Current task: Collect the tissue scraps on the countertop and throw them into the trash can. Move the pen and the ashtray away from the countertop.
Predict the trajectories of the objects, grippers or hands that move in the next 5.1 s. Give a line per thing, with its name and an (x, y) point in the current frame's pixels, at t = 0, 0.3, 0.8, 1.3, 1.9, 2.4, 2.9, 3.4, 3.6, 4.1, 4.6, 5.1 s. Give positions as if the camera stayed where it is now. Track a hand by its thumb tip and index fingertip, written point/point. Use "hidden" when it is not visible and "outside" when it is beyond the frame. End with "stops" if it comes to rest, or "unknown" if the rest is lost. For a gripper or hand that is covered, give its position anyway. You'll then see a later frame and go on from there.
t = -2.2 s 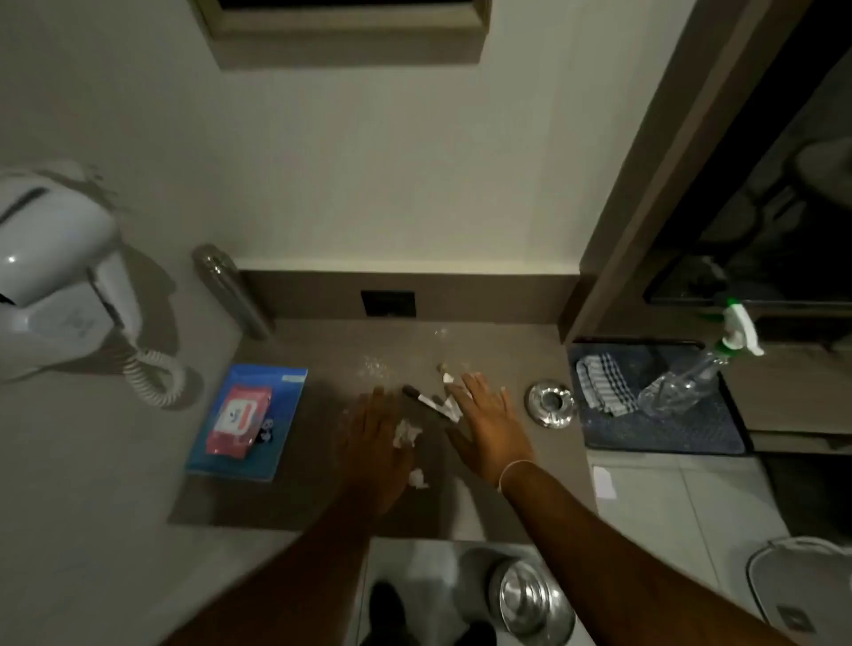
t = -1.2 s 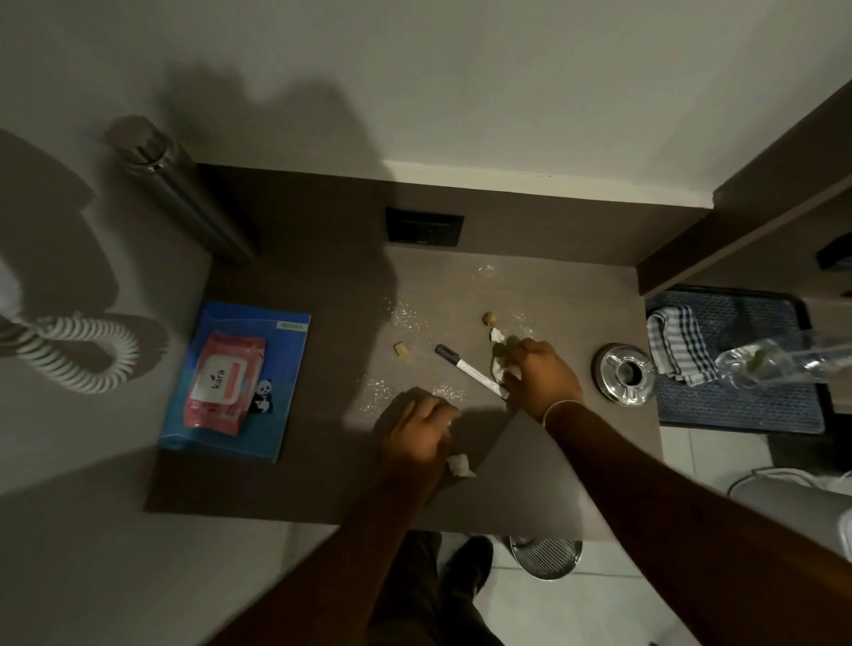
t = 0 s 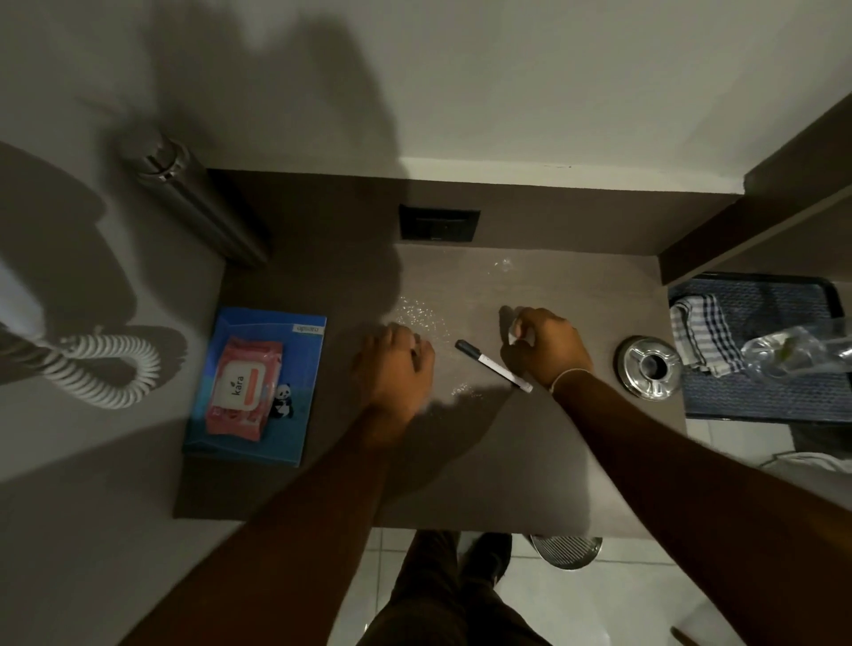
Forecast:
white tissue scraps: (515, 333) (540, 348) (624, 425) (767, 624) (614, 564) (578, 514) hidden hidden hidden hidden hidden hidden
left hand: (423, 342)/(410, 347) (422, 350)/(409, 342) (472, 403)/(461, 417) (658, 641)/(626, 637) (570, 532)/(566, 539) (564, 498)/(557, 502) (644, 526)/(633, 496) (830, 610)/outside (821, 583)/(844, 515) (530, 505)/(508, 445) (354, 397)/(329, 358) (308, 402)/(271, 370)
right hand: (517, 347)/(519, 340) (542, 369)/(546, 358) (613, 438)/(628, 420) (749, 633)/(760, 610) (607, 565)/(612, 555) (585, 527)/(577, 530) (659, 547)/(682, 529) outside outside (692, 483)/(700, 435) (521, 373)/(517, 351) (486, 352)/(488, 341)

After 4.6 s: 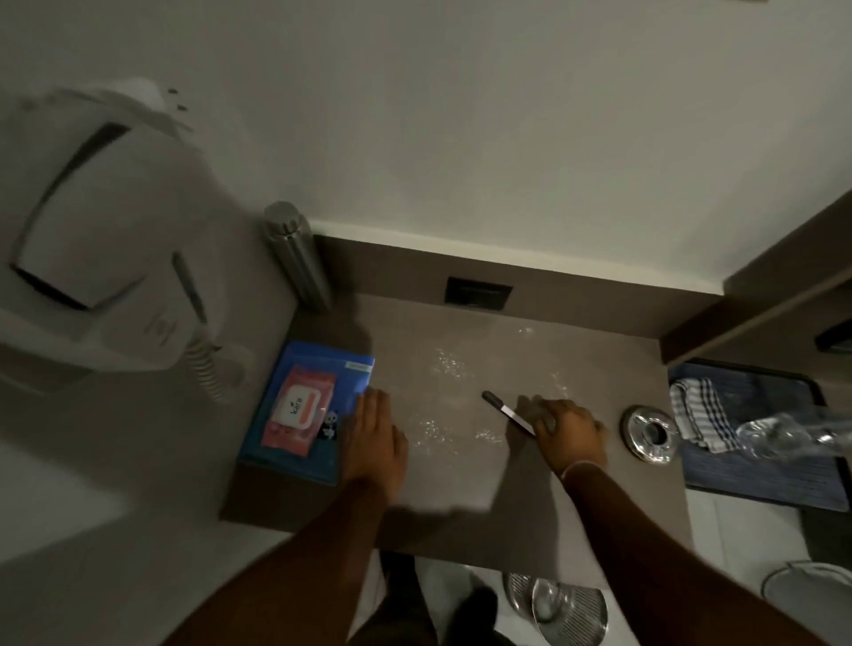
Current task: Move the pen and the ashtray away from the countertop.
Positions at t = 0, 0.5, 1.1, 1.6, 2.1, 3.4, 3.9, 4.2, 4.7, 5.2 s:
white pen with black cap: (510, 414) (509, 403) (342, 416) (323, 412) stops
round metal ashtray: (650, 434) (650, 434) (650, 434) (650, 434) (645, 423) (374, 332) (352, 316) stops
left hand: (398, 425)/(381, 389) (355, 427)/(328, 396) (312, 415)/(301, 391) (332, 418)/(315, 401) (532, 433)/(530, 392) (373, 431)/(349, 394) (366, 429)/(338, 398) (407, 412)/(388, 386) (527, 439)/(506, 406) (549, 469)/(519, 443)
right hand: (540, 421)/(537, 403) (510, 403)/(511, 394) (342, 407)/(350, 398) (358, 403)/(357, 397) (612, 424)/(656, 399) (360, 349)/(381, 313) (338, 335)/(359, 303) (433, 364)/(455, 332) (594, 443)/(627, 417) (704, 480)/(726, 468)

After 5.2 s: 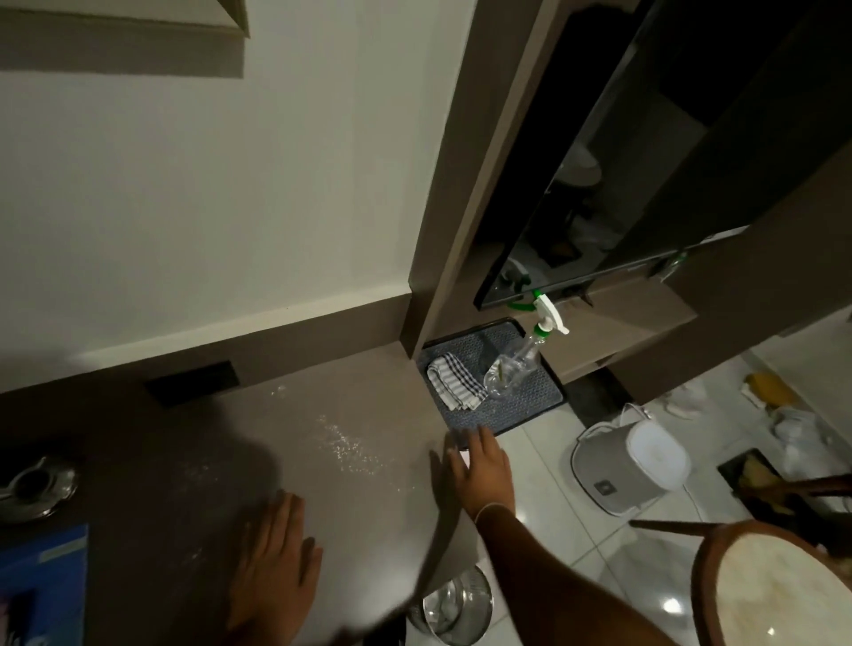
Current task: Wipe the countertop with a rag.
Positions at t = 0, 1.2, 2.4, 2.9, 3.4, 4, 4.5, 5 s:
checkered rag: (455, 381) (449, 379) (366, 588) outside outside outside outside outside
small metal trash can: (454, 606) (454, 606) (454, 606) (454, 606) (454, 606) (462, 624) outside outside
left hand: (317, 534)/(295, 518) (357, 499)/(329, 469) (371, 591)/(361, 568) outside/(444, 645) outside/(421, 642) outside outside outside
right hand: (452, 449)/(466, 427) (454, 375)/(458, 365) (405, 579)/(410, 517) (522, 623)/(535, 591) (482, 619)/(507, 617) outside outside outside/(493, 637)

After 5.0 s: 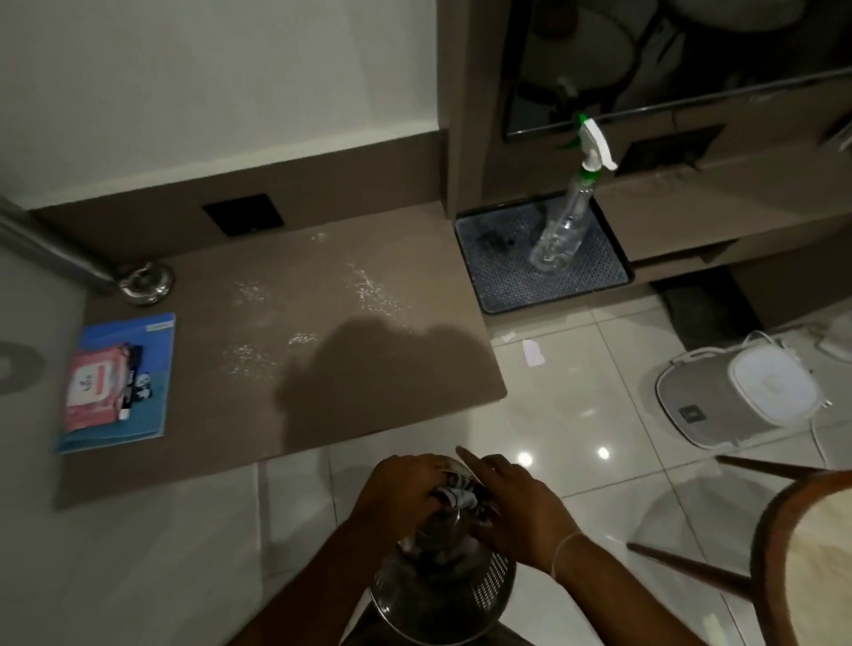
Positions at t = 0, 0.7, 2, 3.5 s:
checkered rag: (459, 498) (393, 489) (370, 370) (389, 265)
small metal trash can: (442, 570) (382, 564) (264, 556) (343, 454)
left hand: (467, 490)/(463, 474) (373, 493)/(381, 458) (235, 564)/(228, 535) (326, 468)/(316, 450)
right hand: (464, 517)/(457, 452) (403, 489)/(395, 476) (370, 353)/(371, 343) (392, 279)/(389, 243)

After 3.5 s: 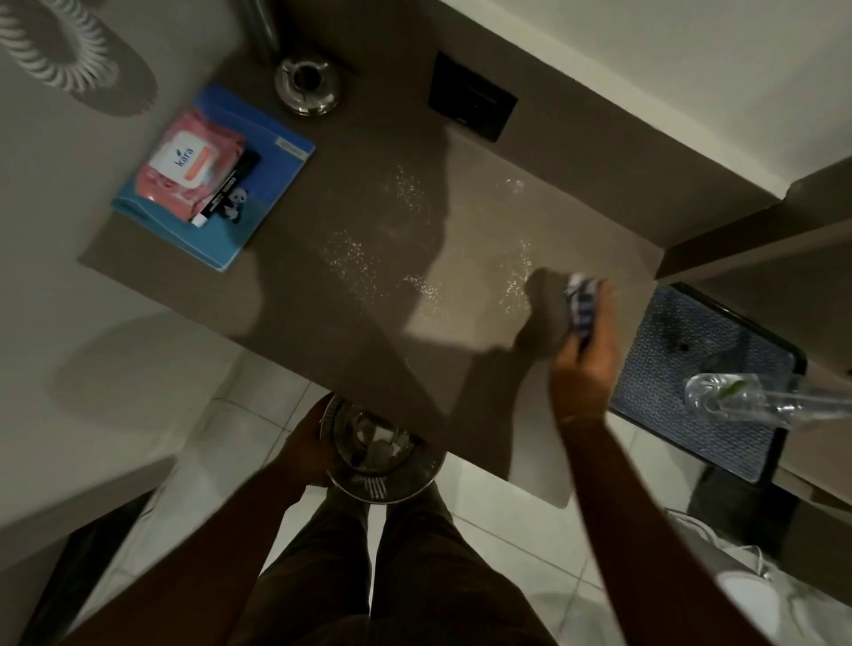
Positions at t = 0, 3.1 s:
checkered rag: (582, 306) (319, 372)
small metal trash can: (381, 448) (294, 409)
left hand: (352, 437)/(353, 406) (277, 431)/(265, 385)
right hand: (572, 325)/(603, 283) (306, 383)/(282, 357)

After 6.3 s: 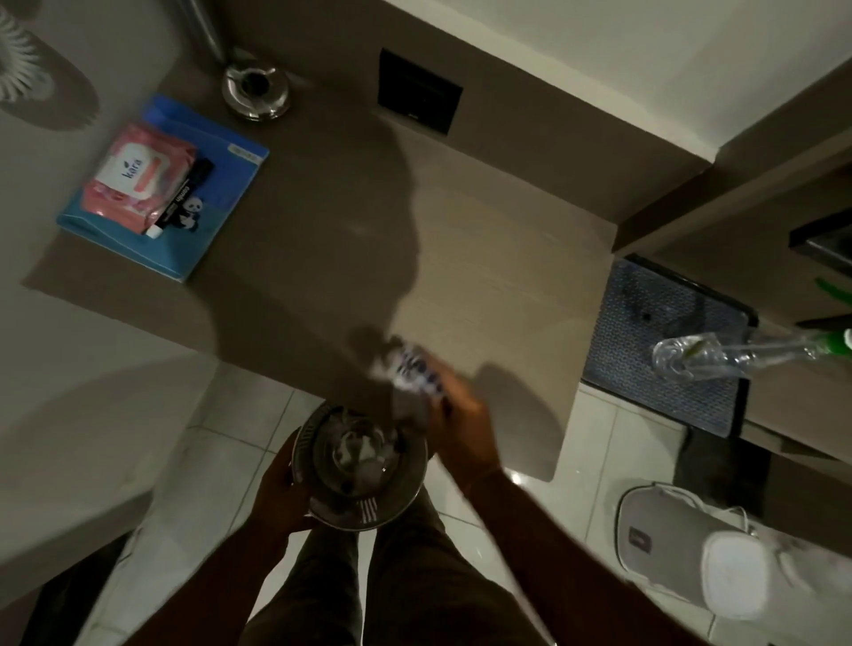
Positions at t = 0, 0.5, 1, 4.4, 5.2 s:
checkered rag: (410, 377) (422, 411) (432, 481) (537, 432) (666, 383)
small metal trash can: (359, 464) (366, 476) (378, 508) (505, 497) (505, 497)
left hand: (322, 479)/(323, 441) (336, 484)/(346, 449) (349, 500)/(355, 464) (514, 466)/(509, 433) (593, 413)/(586, 363)
right hand: (428, 390)/(421, 354) (416, 439)/(407, 401) (445, 457)/(441, 442) (555, 425)/(556, 404) (673, 398)/(665, 385)

